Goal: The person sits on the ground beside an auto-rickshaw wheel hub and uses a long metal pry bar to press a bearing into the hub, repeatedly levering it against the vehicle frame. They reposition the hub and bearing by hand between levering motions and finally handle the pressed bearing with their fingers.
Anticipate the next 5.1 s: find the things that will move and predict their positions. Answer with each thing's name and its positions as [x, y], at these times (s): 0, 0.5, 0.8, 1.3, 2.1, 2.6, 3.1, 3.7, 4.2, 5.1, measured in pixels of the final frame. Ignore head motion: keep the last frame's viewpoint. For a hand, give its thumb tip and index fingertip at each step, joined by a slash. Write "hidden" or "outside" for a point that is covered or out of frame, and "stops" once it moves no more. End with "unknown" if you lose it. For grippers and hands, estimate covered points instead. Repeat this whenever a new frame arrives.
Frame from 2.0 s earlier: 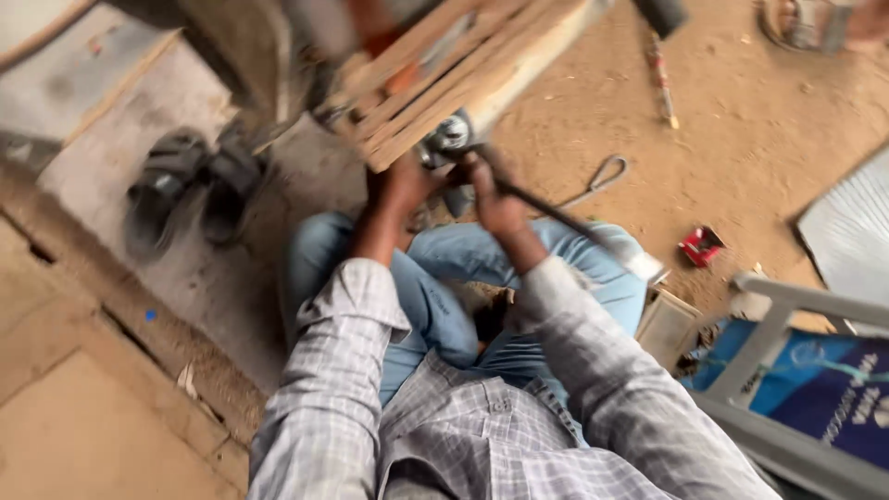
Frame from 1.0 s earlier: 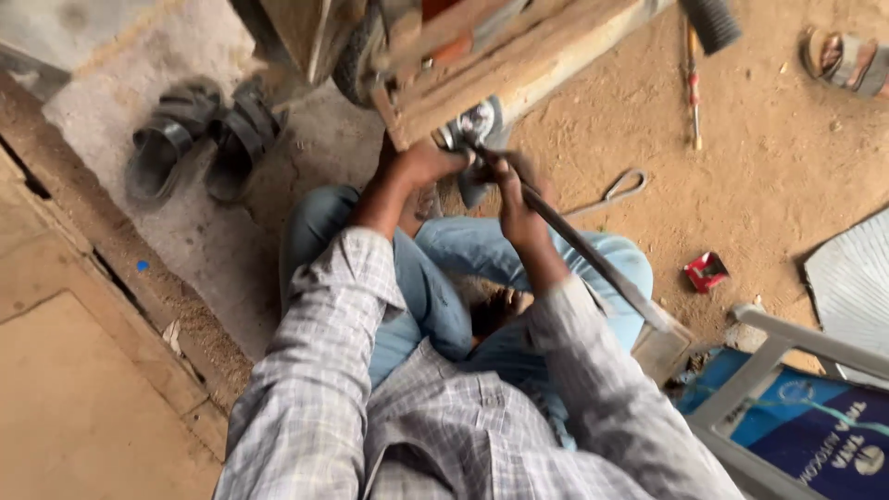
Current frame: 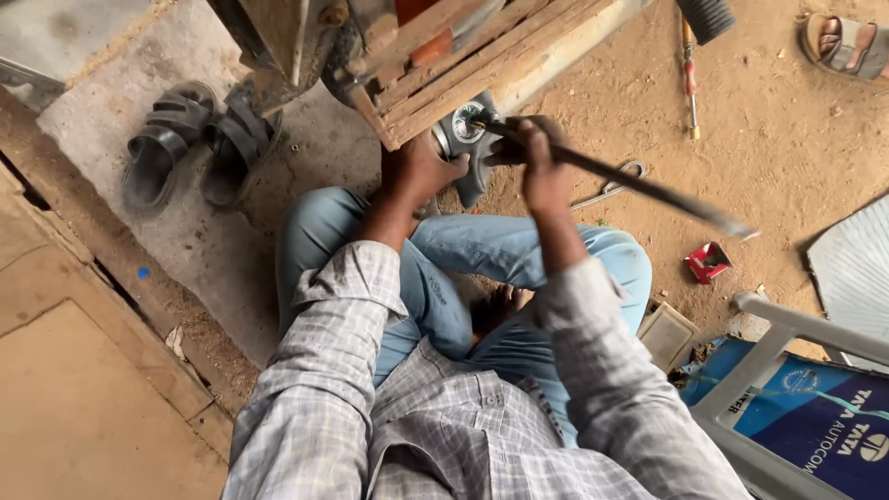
long metal pry bar: [614, 176] [648, 204] [642, 145] [528, 239] [558, 224] [562, 220] [559, 204] [560, 202] [563, 199] [576, 182]
left hand: [467, 159]/[436, 101] [466, 158]/[431, 100] [466, 159]/[434, 101] [510, 168]/[496, 169] [513, 133]/[513, 154] [514, 132]/[507, 161] [489, 151]/[439, 95] [494, 144]/[449, 95] [489, 129]/[456, 78] [490, 136]/[451, 91]
right hand: [543, 121]/[521, 121] [561, 124]/[530, 118] [548, 124]/[531, 141] [535, 280]/[524, 280] [602, 281]/[597, 257] [611, 274]/[602, 251] [617, 263]/[605, 235] [624, 268]/[613, 238] [620, 261]/[607, 228] [637, 242]/[636, 210]

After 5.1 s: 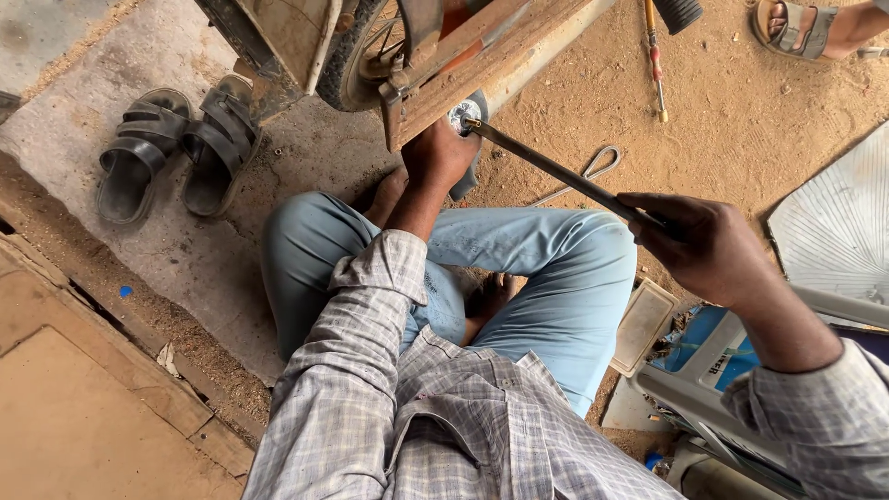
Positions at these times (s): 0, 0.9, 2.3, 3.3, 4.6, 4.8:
long metal pry bar: [572, 179] [584, 173] [581, 146] [580, 133] [563, 96] [567, 92]
left hand: [480, 136]/[440, 93] [487, 152]/[461, 115] [493, 139]/[454, 102] [484, 151]/[479, 106] [467, 141]/[461, 113] [465, 141]/[462, 109]
right hand: [634, 233]/[630, 203] [639, 214]/[635, 183] [644, 182]/[623, 145] [624, 151]/[628, 133] [655, 21]/[625, 49] [669, 20]/[629, 62]

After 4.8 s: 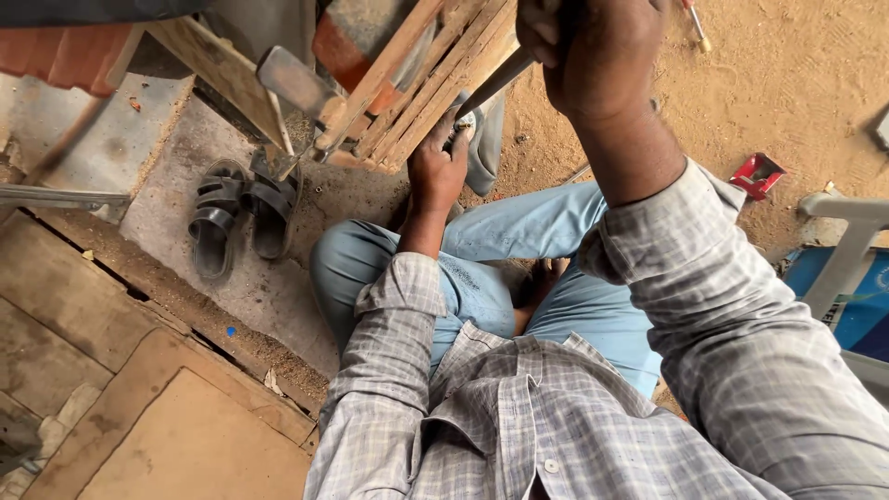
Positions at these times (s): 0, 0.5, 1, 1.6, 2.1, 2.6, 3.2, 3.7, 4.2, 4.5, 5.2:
long metal pry bar: [511, 69] [535, 71] hidden hidden [484, 104] [481, 103] [493, 115] [488, 89] [482, 51] [485, 72] [525, 188]
left hand: [468, 132]/[458, 102] [608, 70]/outside [624, 59]/outside [615, 57]/outside [488, 113]/[482, 44] [490, 110]/[480, 85] [490, 124]/[486, 95] [501, 107]/[502, 9] [675, 119]/[630, 66] [686, 121]/[641, 58] [464, 113]/[476, 130]
right hand: outside/[568, 17] [543, 18]/[527, 6] [546, 4]/outside [534, 6]/[509, 25] [501, 58]/[509, 103] [521, 47]/[524, 99] [531, 69]/[539, 117] [515, 87]/[503, 117] [581, 46]/[490, 56] [615, 98]/[529, 71] [572, 252]/[557, 201]

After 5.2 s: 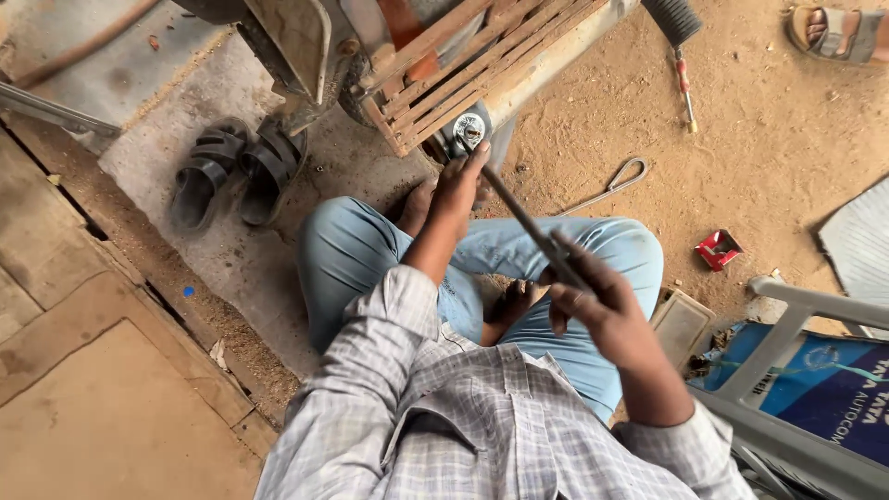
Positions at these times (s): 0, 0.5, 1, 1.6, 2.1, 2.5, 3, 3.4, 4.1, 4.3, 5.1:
long metal pry bar: [526, 222] [520, 223] [530, 207] [522, 204] [522, 191] [532, 194] [533, 184] [538, 181] [547, 175] [574, 183] [554, 172]
left hand: [482, 145]/[488, 163] [504, 149]/[497, 154] [419, 141]/[424, 147] [445, 121]/[441, 114] [418, 108]/[438, 110] [469, 143]/[426, 107] [483, 144]/[438, 102] [473, 150]/[457, 134] [453, 155]/[418, 136] [460, 161]/[433, 151] [479, 154]/[463, 130]
right hand: [563, 284]/[556, 238] [553, 289]/[549, 258] [577, 267]/[570, 240] [574, 256]/[565, 238] [578, 243]/[568, 225] [574, 254]/[577, 228] [579, 241]/[581, 215] [585, 236]/[576, 202] [601, 227]/[587, 195] [629, 230]/[611, 197] [608, 218]/[599, 183]

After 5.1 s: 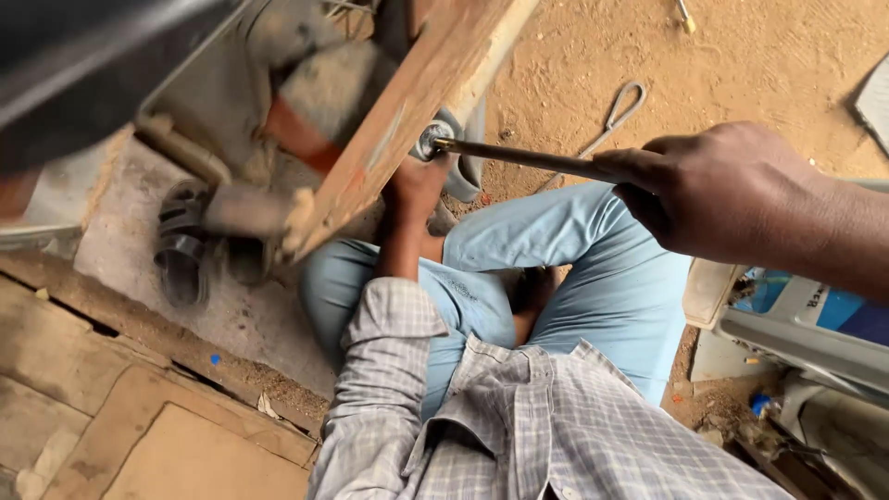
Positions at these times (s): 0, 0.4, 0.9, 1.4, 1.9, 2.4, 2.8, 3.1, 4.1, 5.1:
long metal pry bar: [549, 162] [546, 149] [539, 122] [533, 128] [548, 115] [533, 132] [528, 133] [528, 135] [518, 136] [522, 197]
left hand: [458, 150]/[432, 127] [461, 137]/[414, 111] [457, 137]/[414, 116] [469, 151]/[457, 141] [461, 129]/[429, 107] [463, 134]/[415, 107] [463, 136]/[417, 109] [463, 137]/[375, 103] [436, 136]/[401, 123] [439, 149]/[410, 115]
right hand: [622, 202]/[601, 161] [631, 184]/[603, 150] [631, 142]/[596, 112] [631, 151]/[595, 113] [633, 135]/[606, 95] [602, 143]/[599, 113] [592, 141]/[589, 113] [588, 145]/[587, 121] [591, 136]/[588, 116] [589, 236]/[581, 208]

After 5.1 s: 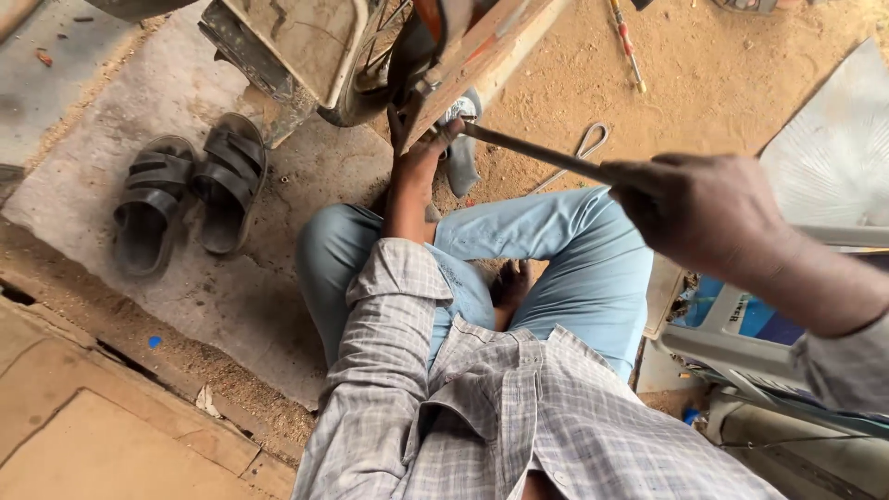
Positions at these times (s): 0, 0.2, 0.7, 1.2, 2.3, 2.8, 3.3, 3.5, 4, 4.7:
long metal pry bar: [556, 158] [555, 166] [550, 161] [551, 154] [552, 176] [548, 171] [551, 171] [556, 167] [621, 136] [658, 173]
left hand: [460, 126]/[427, 97] [463, 137]/[425, 98] [461, 140]/[403, 98] [488, 148]/[403, 87] [484, 139]/[433, 94] [480, 133]/[440, 96] [470, 134]/[449, 122] [468, 132]/[439, 109] [466, 142]/[429, 96] [468, 139]/[421, 100]
right hand: [616, 193]/[607, 172] [608, 204]/[601, 184] [602, 199]/[592, 173] [614, 209]/[581, 159] [605, 223]/[598, 198] [602, 224]/[598, 196] [608, 219]/[606, 199] [612, 213]/[612, 194] [608, 209]/[602, 225] [594, 125]/[583, 115]

